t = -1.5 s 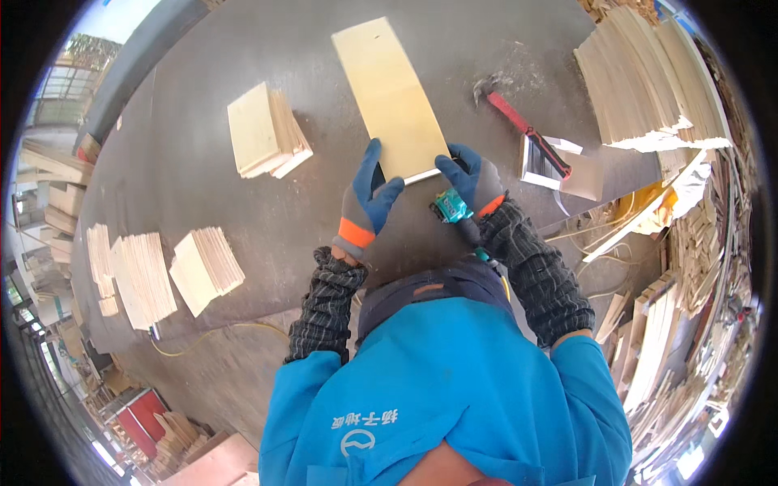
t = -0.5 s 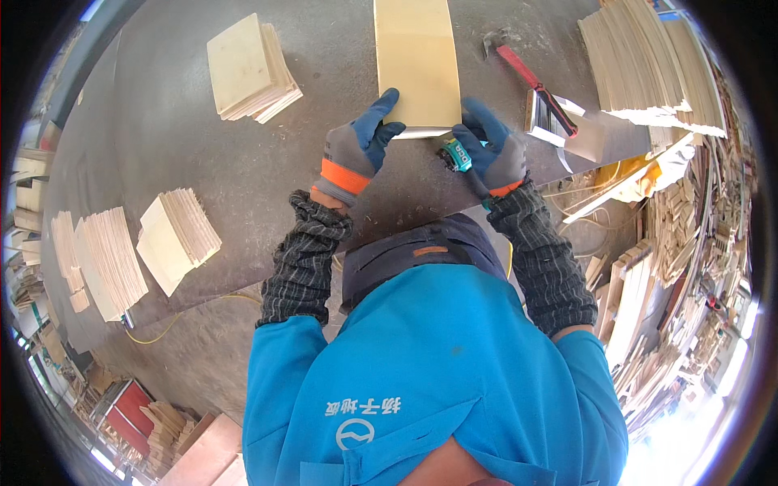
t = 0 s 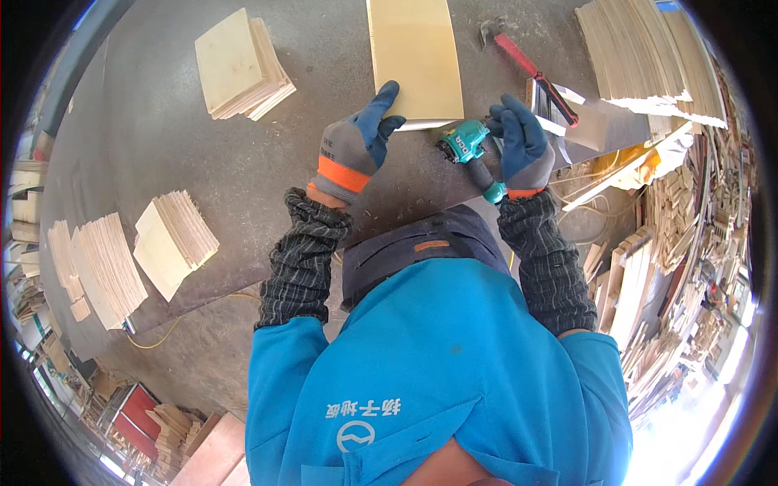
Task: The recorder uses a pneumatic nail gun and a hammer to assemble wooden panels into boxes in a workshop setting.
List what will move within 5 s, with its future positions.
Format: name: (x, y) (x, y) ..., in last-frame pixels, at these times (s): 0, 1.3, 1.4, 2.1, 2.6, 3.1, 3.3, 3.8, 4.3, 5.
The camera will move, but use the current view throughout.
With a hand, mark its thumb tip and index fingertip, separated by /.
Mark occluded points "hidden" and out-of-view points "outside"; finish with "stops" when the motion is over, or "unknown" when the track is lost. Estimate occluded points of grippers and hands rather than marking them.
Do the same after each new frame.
teal pneumatic nail gun: (467, 146) (467, 146) (467, 146) (467, 146) (471, 144) (518, 140) (558, 140) (515, 119) (514, 119) (541, 125)
right hand: (500, 119)/(506, 100) (464, 124)/(461, 110) (464, 125)/(462, 111) (468, 130)/(465, 114) (473, 177)/(490, 145) (515, 179)/(513, 160) (550, 194)/(548, 193) (514, 176)/(504, 158) (515, 175)/(509, 170) (540, 179)/(531, 177)

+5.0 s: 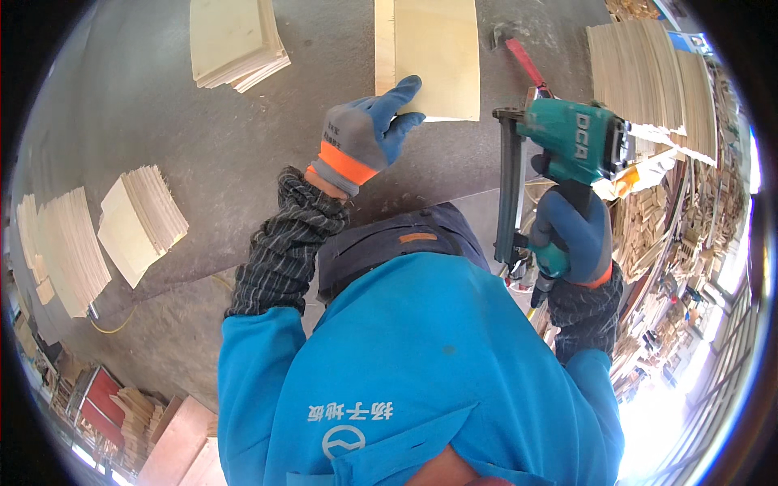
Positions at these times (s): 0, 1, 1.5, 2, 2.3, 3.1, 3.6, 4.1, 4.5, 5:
wooden box frame: (425, 56) (430, 55) (430, 54) (430, 54) (428, 53) (431, 56) (431, 56) (432, 50) (425, 29) (390, 121)
teal pneumatic nail gun: (566, 148) (523, 143) (512, 139) (541, 141) (533, 137) (549, 136) (548, 134) (580, 147) (498, 147) (502, 144)
left hand: (416, 118)/(416, 85) (440, 131)/(444, 99) unknown
right hand: (553, 198)/(541, 193) (513, 201)/(502, 175) (503, 197)/(497, 185) (529, 198)/(518, 172) (524, 192)/(511, 164) (542, 186)/(529, 162) (539, 181)/(527, 163) (560, 185)/(553, 174) (508, 164)/(519, 138) (503, 157)/(518, 129)

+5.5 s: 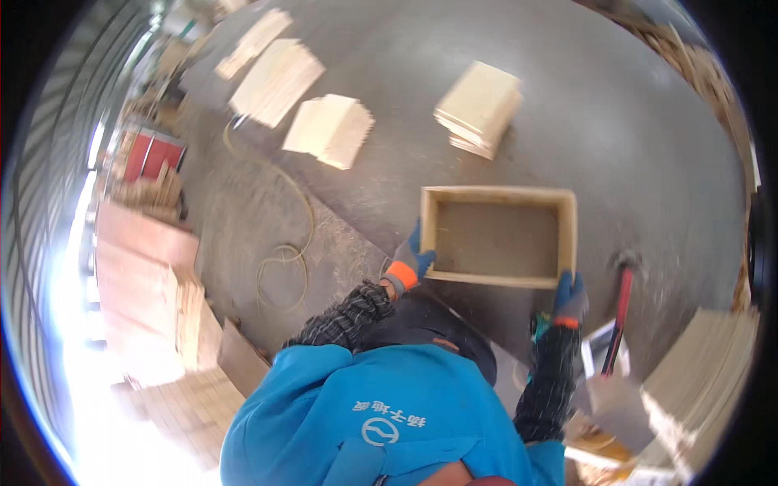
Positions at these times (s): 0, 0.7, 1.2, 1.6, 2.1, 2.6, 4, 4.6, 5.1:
wooden box frame: (498, 236) (537, 230) stops
large plywood panel: (267, 77) (267, 77) (256, 78) (236, 78) (418, 97) (578, 225) (543, 225) stops
left hand: (437, 251)/(419, 220) (288, 115)/(286, 110) (250, 109)/(259, 112) (252, 99)/(261, 93) (316, 161)/(356, 153) (453, 158)/(451, 200) (467, 224)/(471, 195) (471, 213)/(477, 193) (468, 214)/(475, 193)
right hand: (569, 271)/(576, 271) (622, 316)/(614, 322) (620, 286)/(626, 300) (630, 339)/(632, 327) (600, 251)/(616, 231) (664, 304)/(661, 289) (569, 311)/(593, 294) (578, 308)/(587, 287) (579, 308)/(585, 289)

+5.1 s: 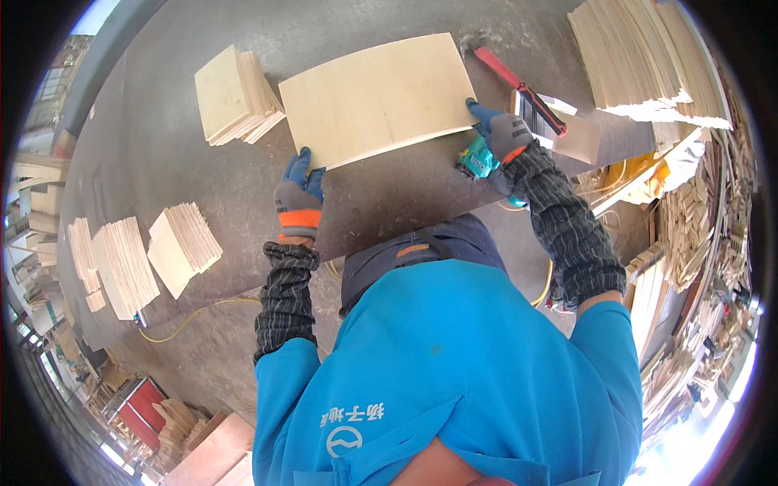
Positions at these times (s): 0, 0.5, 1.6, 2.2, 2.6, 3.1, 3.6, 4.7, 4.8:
teal pneumatic nail gun: (480, 158) (480, 158) (530, 153) (524, 127) (523, 125) (527, 125) (569, 175) (356, 153) (355, 154)
left hand: (322, 169)/(309, 150) (412, 147)/(410, 119) (433, 135)/(437, 126) (436, 136)/(438, 126) (436, 135)/(440, 125) (438, 133)/(440, 125) (350, 156)/(335, 122) (343, 169)/(333, 142) (342, 169)/(333, 141)
right hand: (485, 121)/(472, 104) (485, 124)/(473, 101) (527, 185)/(521, 176) (521, 161)/(514, 155) (520, 157)/(514, 150) (520, 157)/(516, 155) (563, 209)/(556, 190) (356, 193)/(367, 190) (355, 194)/(366, 190)

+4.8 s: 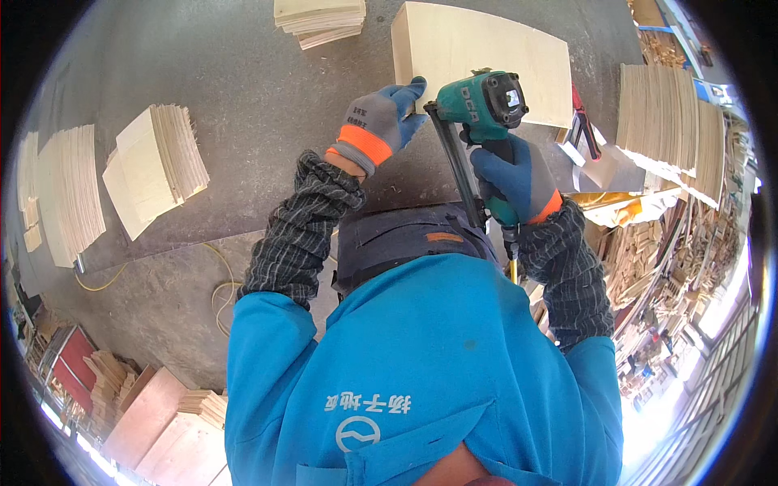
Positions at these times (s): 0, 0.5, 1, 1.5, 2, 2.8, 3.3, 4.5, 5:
teal pneumatic nail gun: (478, 111) (470, 114) (500, 126) (515, 126) (545, 135) (603, 166) (527, 161) (539, 154) (539, 154)
red-handled claw hammer: (577, 104) (577, 104) (577, 104) (577, 104) (577, 104) (577, 104) (577, 104) (620, 135) (543, 183)
large plywood panel: (490, 62) (489, 62) (489, 62) (490, 65) (490, 65) (487, 69) (494, 62) (463, 66) (458, 71)
left hand: (421, 116)/(423, 83) (424, 116)/(425, 84) (425, 115)/(423, 85) (423, 114)/(422, 84) (421, 113)/(420, 82) (487, 113)/(505, 77) (485, 108)/(502, 73) (459, 39)/(414, 13) (480, 27)/(457, 20)
right hand: (479, 154)/(471, 151) (478, 157)/(471, 151) (496, 163)/(489, 156) (506, 162)/(495, 151) (527, 164)/(517, 154) (572, 190)/(564, 179) (514, 181)/(532, 158) (604, 134)/(601, 129) (535, 188)/(516, 183)

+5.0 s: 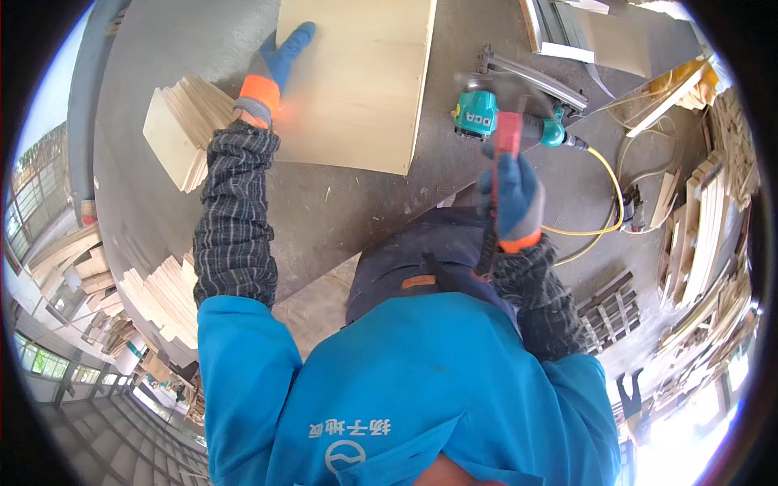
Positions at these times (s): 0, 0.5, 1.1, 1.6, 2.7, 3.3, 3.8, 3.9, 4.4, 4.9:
wooden box frame: (355, 83) (353, 84) (348, 83) (352, 63) hidden hidden hidden hidden hidden hidden
teal pneumatic nail gun: (481, 117) (481, 117) (481, 117) (481, 117) (481, 117) (514, 103) (378, 150) (359, 158) (348, 158) (356, 155)
red-handled claw hammer: (506, 148) (479, 146) (462, 142) (521, 137) outside stops
large plywood panel: (350, 75) (348, 78) (343, 77) (348, 57) (332, 72) (323, 86) (324, 86) (325, 89) stops
left hand: (311, 29)/(308, 31) (306, 31)/(303, 33) (302, 32)/(301, 34) (339, 44)/(286, 15) (377, 133)/(366, 92) (370, 145)/(360, 105) (370, 140)/(355, 101) stops
right hand: (509, 154)/(490, 155) (478, 149)/(462, 150) (455, 150)/(439, 158) (519, 140)/(503, 144) (529, 80)/(522, 58) (537, 134)/(533, 115) (476, 167)/(472, 143) (461, 166)/(468, 153) (447, 158)/(451, 143) (453, 157)/(458, 145)

